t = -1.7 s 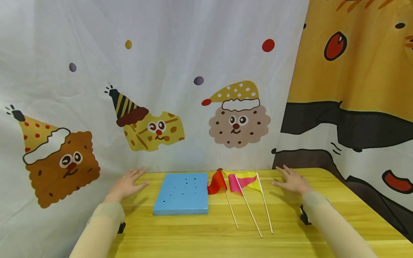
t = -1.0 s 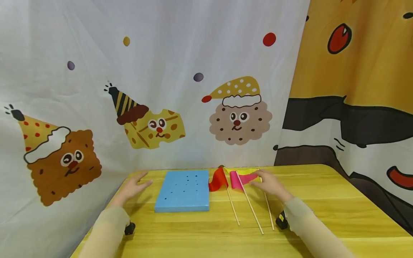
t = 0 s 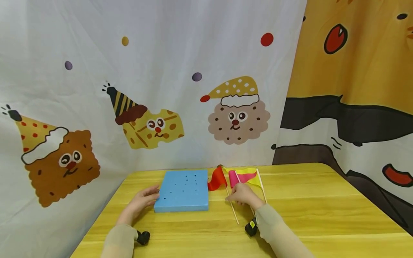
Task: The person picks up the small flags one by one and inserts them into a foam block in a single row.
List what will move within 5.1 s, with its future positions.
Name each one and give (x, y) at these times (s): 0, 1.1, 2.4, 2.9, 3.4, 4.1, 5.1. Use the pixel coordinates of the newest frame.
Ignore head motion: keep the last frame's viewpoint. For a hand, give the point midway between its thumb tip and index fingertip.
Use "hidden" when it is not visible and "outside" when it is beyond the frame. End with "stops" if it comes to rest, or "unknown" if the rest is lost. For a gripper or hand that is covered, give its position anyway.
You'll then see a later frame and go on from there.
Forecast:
red flag on a stick: (220, 178) (225, 177) (216, 158) (205, 150) (188, 140) (169, 135) (162, 137)
right hand: (231, 201) (235, 201) (231, 174) (222, 166) (206, 159) (185, 158) (173, 162)

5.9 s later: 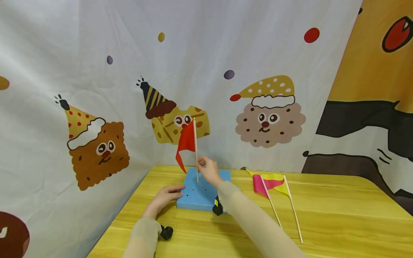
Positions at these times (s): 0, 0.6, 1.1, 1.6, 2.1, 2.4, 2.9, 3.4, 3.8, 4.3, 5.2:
pink flag on a stick: (263, 184) (263, 184) (263, 184) (263, 184) (263, 184) (263, 184) (266, 186) (269, 182) (269, 182) (268, 182) (267, 164)
right hand: (197, 164) (198, 166) (229, 173) (264, 185) (274, 200) (277, 208) (276, 212) (278, 208) (276, 205) (274, 199) (273, 177)

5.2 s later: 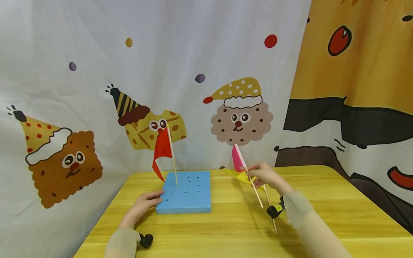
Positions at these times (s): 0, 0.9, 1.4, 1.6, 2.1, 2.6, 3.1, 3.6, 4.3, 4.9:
pink flag on a stick: (239, 161) (209, 144) (189, 139) (186, 137) (185, 136) (183, 136) (183, 140) stops
right hand: (247, 173) (215, 163) (196, 161) (192, 159) (187, 156) (185, 156) (185, 159) (185, 161) (226, 172) (265, 180)

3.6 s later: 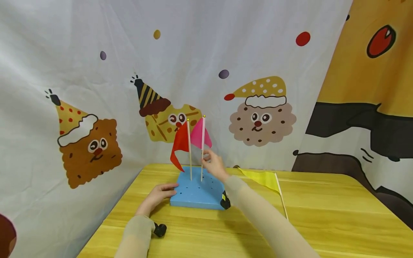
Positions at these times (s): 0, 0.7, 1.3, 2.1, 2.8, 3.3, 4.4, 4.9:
right hand: (202, 157) (243, 172) (282, 184) (288, 208) (288, 206) (284, 199) (277, 195) (277, 189)

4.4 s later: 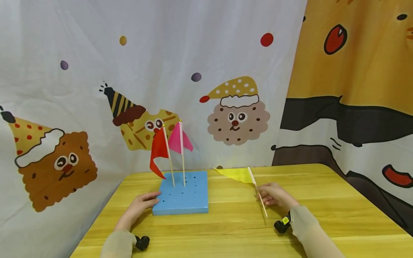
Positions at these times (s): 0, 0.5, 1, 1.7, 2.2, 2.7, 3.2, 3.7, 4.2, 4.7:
yellow flag on a stick: (246, 176) (246, 172) (248, 158) (235, 149) (217, 143) (205, 137) (196, 135) (194, 135) (192, 135) (191, 138)
right hand: (258, 190) (258, 185) (259, 172) (243, 164) (225, 163) (209, 160) (199, 158) (196, 157) (195, 156) (194, 159)

